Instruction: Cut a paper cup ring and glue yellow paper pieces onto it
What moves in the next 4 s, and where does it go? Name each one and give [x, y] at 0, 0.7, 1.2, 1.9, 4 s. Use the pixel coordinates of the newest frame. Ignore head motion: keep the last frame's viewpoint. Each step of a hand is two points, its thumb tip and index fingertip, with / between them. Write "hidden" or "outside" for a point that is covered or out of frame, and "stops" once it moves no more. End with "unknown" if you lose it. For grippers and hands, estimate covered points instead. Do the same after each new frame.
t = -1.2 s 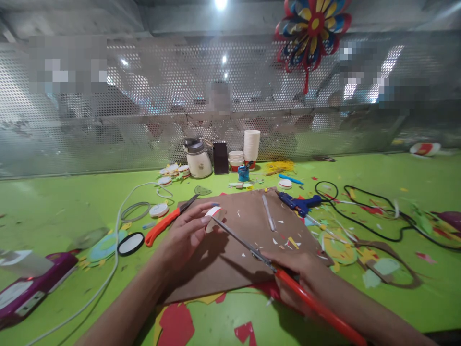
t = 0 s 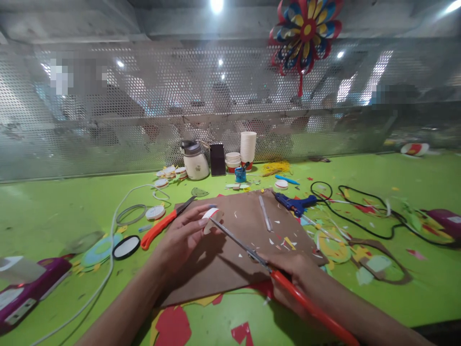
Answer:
left hand: [210, 222]/[212, 207] [209, 222]/[213, 208] [209, 221]/[213, 208] [210, 222]/[214, 209] [192, 213]/[206, 206]

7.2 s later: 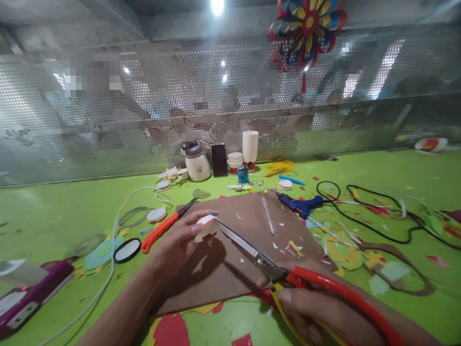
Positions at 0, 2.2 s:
right hand: [292, 328]/[272, 304] [276, 289]/[307, 327]

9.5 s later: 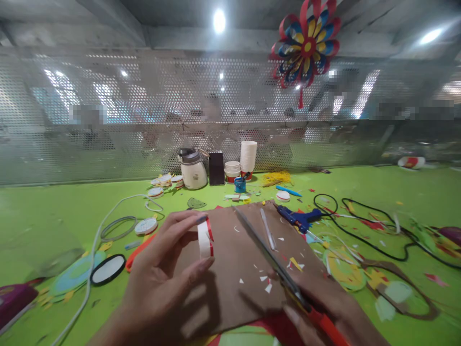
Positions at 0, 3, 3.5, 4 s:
white and red paper cup ring: [205, 239] [214, 266] stops
large red and yellow scissors: [299, 298] outside outside outside
left hand: [205, 253]/[206, 219] [206, 294]/[223, 247] [207, 292]/[224, 246] [206, 289]/[219, 246]
right hand: [286, 306]/[269, 280] outside outside outside

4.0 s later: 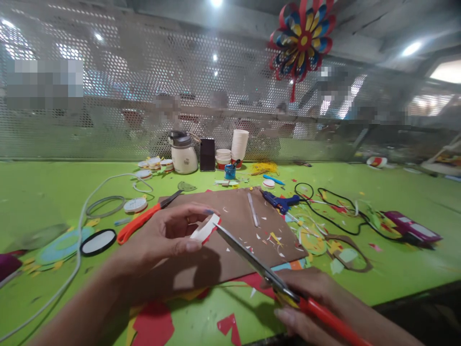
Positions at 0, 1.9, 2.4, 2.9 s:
white and red paper cup ring: [205, 230] [207, 231] [207, 231] [200, 214]
large red and yellow scissors: [290, 293] hidden hidden [287, 281]
left hand: [199, 247]/[210, 217] [200, 250]/[219, 219] [201, 249]/[217, 215] [199, 227]/[205, 201]

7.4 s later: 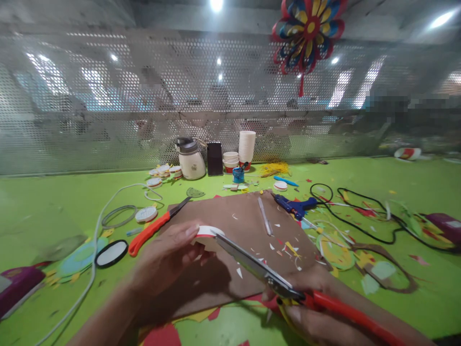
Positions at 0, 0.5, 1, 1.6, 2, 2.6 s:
white and red paper cup ring: [209, 235] [210, 233] [210, 234] [202, 223] [205, 223] [210, 225]
left hand: [199, 230]/[210, 237] [199, 228]/[212, 239] [201, 228]/[212, 234] [195, 216]/[207, 227] [202, 230]/[210, 217] [212, 235]/[215, 222]
right hand: [292, 314]/[269, 303] [291, 309]/[271, 298] [289, 315]/[272, 313] [300, 322]/[278, 298] [290, 307]/[271, 297] [280, 304]/[269, 307]

